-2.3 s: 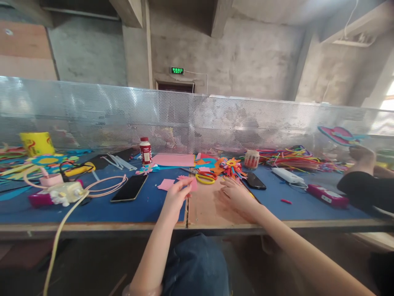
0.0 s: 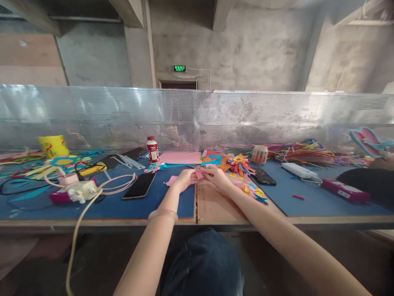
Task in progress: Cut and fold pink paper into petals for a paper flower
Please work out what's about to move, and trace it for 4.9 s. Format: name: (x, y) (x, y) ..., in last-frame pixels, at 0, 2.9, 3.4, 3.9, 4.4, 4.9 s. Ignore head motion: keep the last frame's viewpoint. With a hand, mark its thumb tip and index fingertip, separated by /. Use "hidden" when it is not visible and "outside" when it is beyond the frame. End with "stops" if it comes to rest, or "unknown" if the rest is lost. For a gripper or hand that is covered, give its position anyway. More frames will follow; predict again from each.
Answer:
left hand: (197, 170)/(202, 172) (206, 180)/(206, 179) stops

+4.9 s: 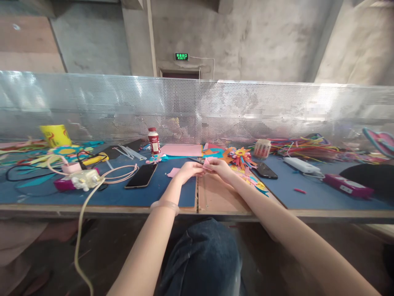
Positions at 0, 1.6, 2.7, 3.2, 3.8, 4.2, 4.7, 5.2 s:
small pink paper square: (206, 164) (208, 165) (204, 170) (201, 173) stops
left hand: (206, 171)/(207, 169) (208, 167)/(207, 168) (201, 177)/(201, 178) (204, 180)/(202, 181) (204, 180)/(202, 181) (202, 179)/(201, 181) stops

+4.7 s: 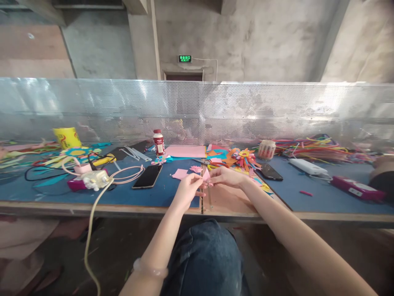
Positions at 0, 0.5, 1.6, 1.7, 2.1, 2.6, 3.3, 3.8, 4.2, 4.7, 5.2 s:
small pink paper square: (206, 175) (206, 176) (204, 175) (204, 175) (199, 171) (194, 169) (199, 166) (200, 169) (201, 171) (201, 175) (203, 175)
left hand: (205, 179)/(203, 180) (205, 179)/(203, 180) (202, 179)/(200, 179) (202, 179)/(200, 179) (199, 175)/(196, 175) (193, 172)/(191, 173) (198, 167)/(197, 168) (198, 170)/(197, 171) (199, 171)/(199, 173) (201, 173)/(200, 175) (201, 175)/(201, 176)
right hand: (210, 185)/(206, 185) (212, 186)/(208, 187) (210, 181)/(207, 182) (210, 181)/(207, 181) (207, 178)/(205, 178) (200, 177)/(198, 178) (204, 174)/(205, 177) (204, 178)/(206, 181) (204, 174)/(204, 177) stops

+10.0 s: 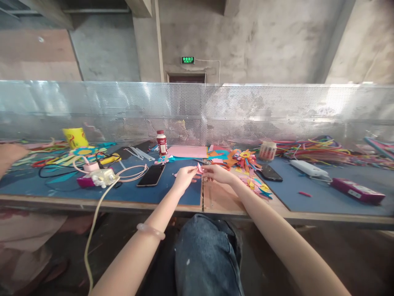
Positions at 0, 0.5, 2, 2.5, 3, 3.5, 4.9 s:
small pink paper square: (199, 169) (201, 170) (202, 168) (208, 163) (205, 163) (205, 163) (206, 166)
left hand: (199, 169)/(202, 169) (198, 173)/(199, 171) (198, 169)/(199, 167) (206, 163)/(208, 162) (205, 164)/(206, 160) (206, 162)/(206, 161) (206, 166)/(206, 165)
right hand: (202, 177)/(200, 175) (202, 170)/(205, 175) (205, 170)/(204, 168) (210, 163)/(210, 164) (211, 164)/(210, 163) (213, 164)/(209, 161) (209, 166)/(208, 165)

